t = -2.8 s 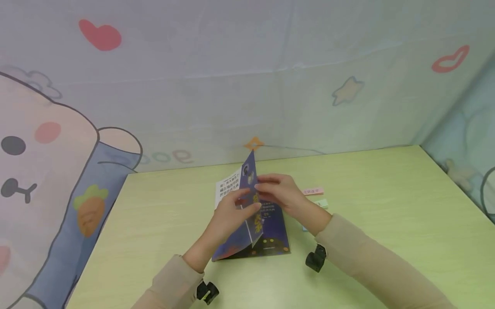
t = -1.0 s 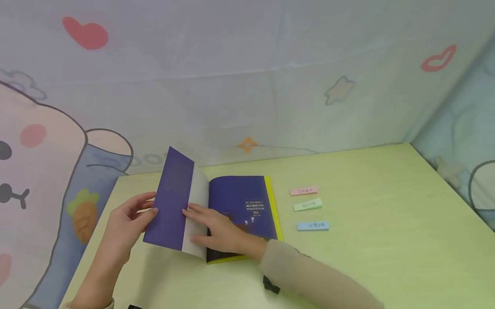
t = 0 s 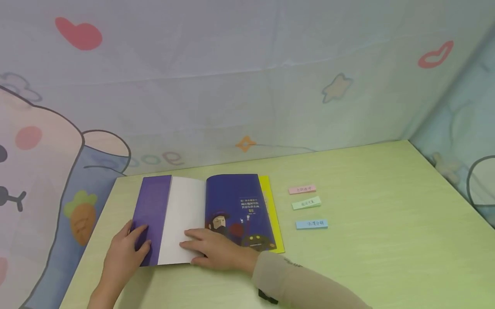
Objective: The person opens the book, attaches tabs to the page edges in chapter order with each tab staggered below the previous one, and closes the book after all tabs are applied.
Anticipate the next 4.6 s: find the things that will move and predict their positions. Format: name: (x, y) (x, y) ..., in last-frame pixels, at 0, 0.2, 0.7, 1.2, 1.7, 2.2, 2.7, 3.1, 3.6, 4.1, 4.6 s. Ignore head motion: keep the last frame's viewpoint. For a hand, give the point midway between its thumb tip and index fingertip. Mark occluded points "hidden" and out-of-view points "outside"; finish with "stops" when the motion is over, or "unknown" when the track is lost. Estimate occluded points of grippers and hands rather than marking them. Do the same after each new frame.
left hand: (152, 228) (169, 232) (182, 236) (193, 236) (219, 233) (239, 239) (242, 242) (239, 240) (232, 235) (225, 227) (218, 224)
right hand: (188, 247) (189, 250) (190, 249) (200, 226) (228, 192) (253, 187) (258, 188) (257, 188) (251, 191) (241, 184) (224, 178)

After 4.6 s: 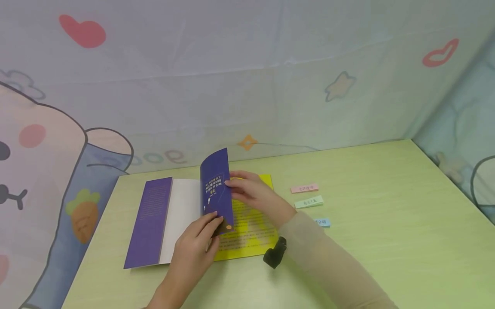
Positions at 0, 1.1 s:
left hand: (220, 222) (171, 219)
right hand: (226, 176) (212, 203)

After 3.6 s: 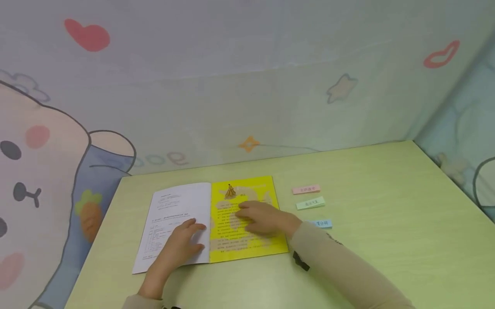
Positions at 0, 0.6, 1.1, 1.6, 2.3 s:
right hand: (239, 217) (257, 203) (260, 191) (258, 184) (257, 180)

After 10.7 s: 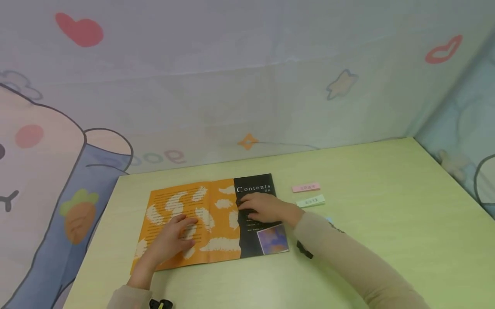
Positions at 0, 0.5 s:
right hand: (243, 208) (254, 188)

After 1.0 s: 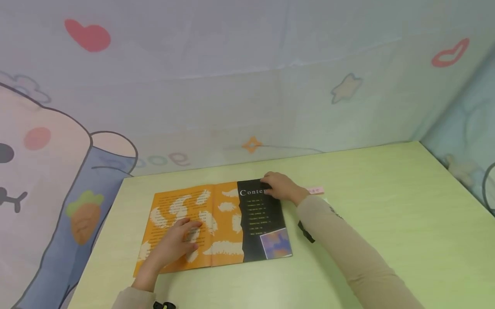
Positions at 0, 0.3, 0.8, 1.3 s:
right hand: (260, 184) (259, 183) (258, 179) (262, 174)

